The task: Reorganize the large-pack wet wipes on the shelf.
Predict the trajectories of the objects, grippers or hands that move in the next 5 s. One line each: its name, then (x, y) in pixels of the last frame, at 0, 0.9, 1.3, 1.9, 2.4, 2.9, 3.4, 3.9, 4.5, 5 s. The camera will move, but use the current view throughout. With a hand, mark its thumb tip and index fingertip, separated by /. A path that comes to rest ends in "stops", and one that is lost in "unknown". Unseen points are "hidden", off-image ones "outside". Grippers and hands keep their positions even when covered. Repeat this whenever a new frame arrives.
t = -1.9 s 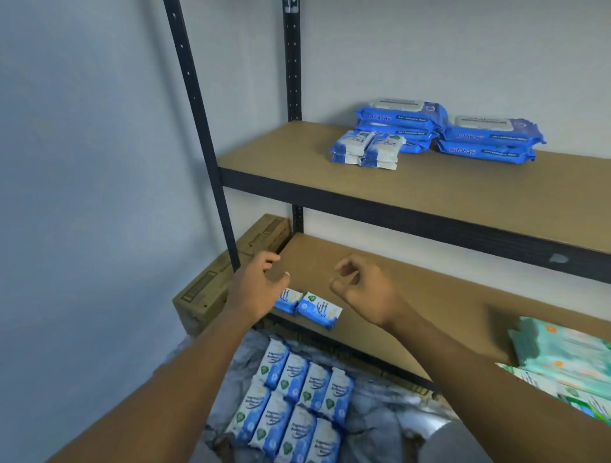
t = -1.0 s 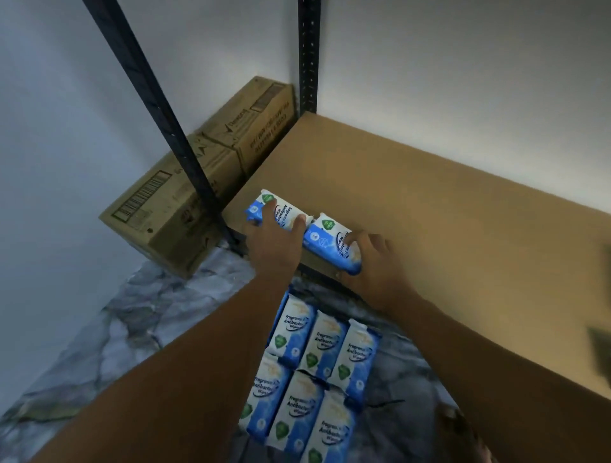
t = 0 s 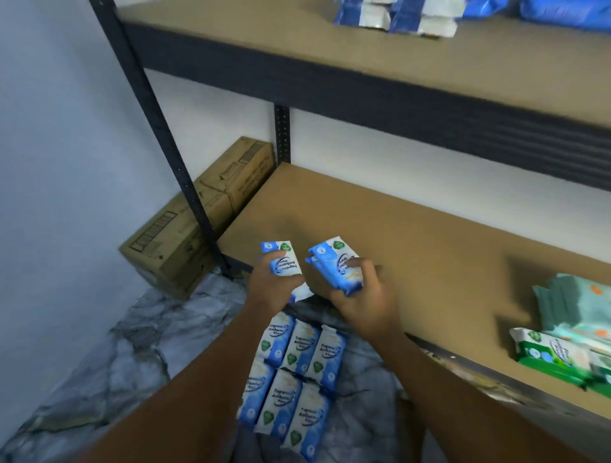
stack of small blue-white wipe packs: (284, 267) outside outside outside outside outside outside outside (493, 3) outside
stack of small blue-white wipe packs: (336, 264) outside outside outside outside outside outside outside outside outside
left hand: (298, 281)/(286, 258) (557, 111)/outside outside outside (593, 93)/outside (578, 76)/outside (540, 67)/outside (454, 63)/outside (407, 41)/outside (450, 45)/outside
right hand: (335, 292)/(348, 269) outside outside outside outside outside outside outside outside outside

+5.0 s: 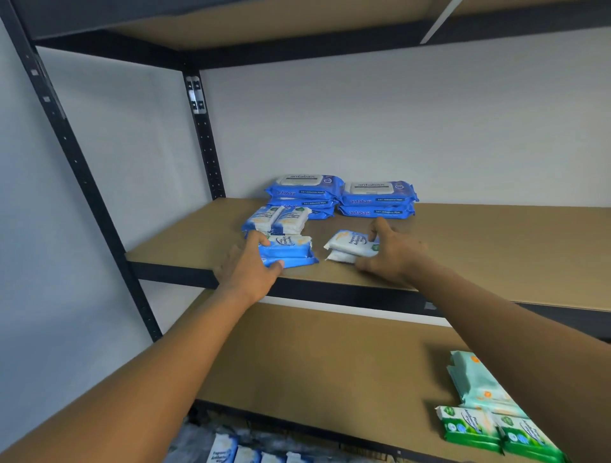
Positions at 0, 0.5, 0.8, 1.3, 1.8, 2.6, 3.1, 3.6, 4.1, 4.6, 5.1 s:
stack of small blue-white wipe packs: (286, 250) (302, 251) (317, 241) (318, 226) (314, 223) stops
stack of small blue-white wipe packs: (351, 246) (359, 249) (349, 241) (344, 226) (337, 219) (342, 223) stops
stack of small blue-white wipe packs: (262, 220) (262, 220) (262, 220) (262, 220) (253, 220) (241, 219) (199, 228) (191, 228) (192, 229) (199, 232) (206, 229)
stack of small blue-white wipe packs: (291, 221) (291, 221) (291, 221) (291, 221) (291, 221) (265, 222) (248, 231) (251, 231) (247, 217) (231, 224) (256, 228)
left hand: (283, 260)/(269, 245) (285, 258)/(284, 231) (306, 247)/(309, 226) (306, 232)/(315, 212) (287, 219)/(283, 198) (254, 232)/(241, 216) (221, 238)/(201, 225) (213, 238)/(195, 227) (208, 239)/(195, 221) (201, 238)/(196, 211) (206, 238)/(199, 218)
right hand: (355, 260)/(372, 241) (372, 261)/(364, 238) (346, 252)/(352, 228) (341, 235)/(349, 214) (323, 225)/(334, 201) (280, 226)/(272, 214) (258, 237)/(254, 223) (265, 238)/(270, 227) (264, 212)/(267, 211) (231, 237)/(249, 220) (271, 234)/(274, 209)

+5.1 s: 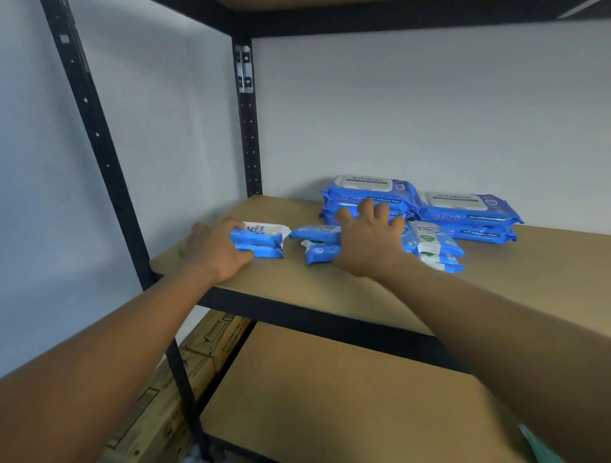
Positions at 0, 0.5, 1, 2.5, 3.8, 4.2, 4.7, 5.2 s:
stack of small blue-white wipe packs: (260, 240) (257, 232) (296, 233) (316, 236) stops
stack of small blue-white wipe packs: (319, 242) (308, 237) (324, 252) (349, 237) (356, 236) stops
left hand: (253, 249)/(243, 222) (254, 244)/(240, 222) (293, 251)/(280, 230) (310, 249)/(316, 232) (324, 253)/(321, 227) (322, 377)/(309, 339) outside outside
right hand: (339, 252)/(343, 219) (308, 247)/(316, 231) (344, 261)/(336, 232) (369, 256)/(358, 238) (427, 262)/(429, 233) (374, 401)/(368, 356) outside outside

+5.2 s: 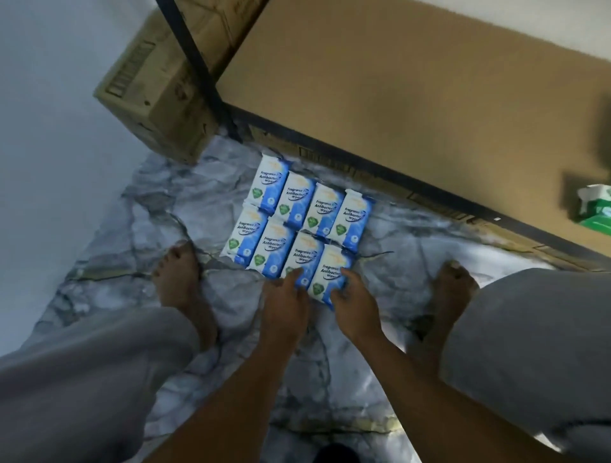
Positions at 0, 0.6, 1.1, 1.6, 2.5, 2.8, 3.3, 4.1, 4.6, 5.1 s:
stack of small blue-white wipe packs: (303, 260) (305, 257) (312, 265) (322, 286) hidden hidden hidden hidden hidden hidden
stack of small blue-white wipe packs: (331, 273) (334, 270) (345, 270) (353, 294) hidden hidden hidden hidden hidden hidden
left hand: (300, 285)/(295, 266) (302, 279)/(295, 265) (315, 285)/(308, 273) (329, 317)/(328, 295) unknown
right hand: (334, 288)/(340, 269) (331, 283)/(349, 268) (339, 289)/(358, 271) (348, 316)/(352, 296) unknown

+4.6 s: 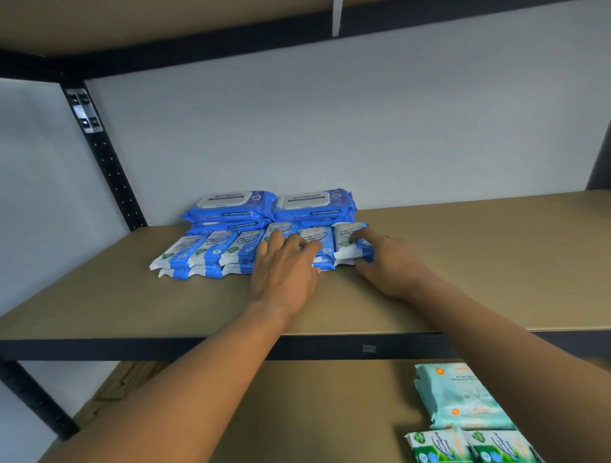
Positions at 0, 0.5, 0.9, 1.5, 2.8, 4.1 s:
stack of small blue-white wipe packs: outside outside outside outside outside (146, 308)
stack of small blue-white wipe packs: outside outside outside outside outside (184, 300)
left hand: (317, 260)/(318, 237) (315, 256)/(315, 234) (314, 255)/(312, 228) outside outside (142, 299)/(145, 278)
right hand: (356, 257)/(351, 236) (353, 251)/(346, 230) (357, 253)/(345, 227) outside outside (165, 287)/(184, 269)

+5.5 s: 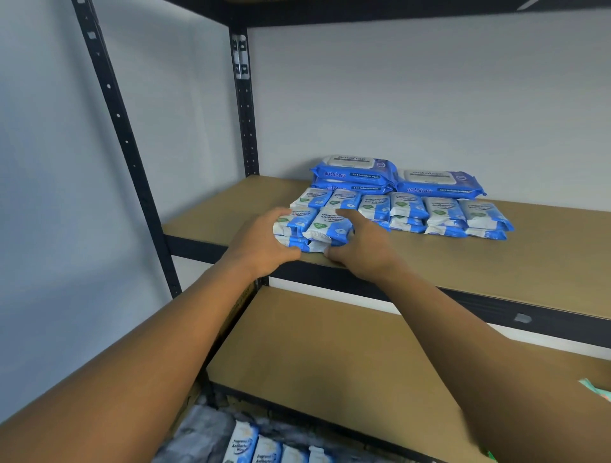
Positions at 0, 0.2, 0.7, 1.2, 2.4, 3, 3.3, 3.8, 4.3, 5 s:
stack of small blue-white wipe packs: (294, 455) (294, 455) (294, 455) outside outside (329, 375) (368, 278) (391, 252) (399, 251) (373, 242)
stack of small blue-white wipe packs: (321, 455) (321, 455) (321, 455) outside outside (398, 379) (441, 285) (435, 252) (443, 256) (415, 244)
left hand: (299, 252)/(294, 209) (286, 259)/(272, 227) outside/(277, 453) outside outside (339, 395)/(338, 367) (392, 291)/(387, 256) (419, 245)/(408, 232) (411, 235)/(400, 230) (379, 259)/(383, 226)
right hand: (326, 248)/(337, 208) (336, 260)/(359, 219) (338, 454)/(343, 450) outside outside (397, 389)/(401, 363) (450, 288)/(451, 262) (442, 241)/(439, 233) (454, 245)/(444, 232) (412, 265)/(417, 233)

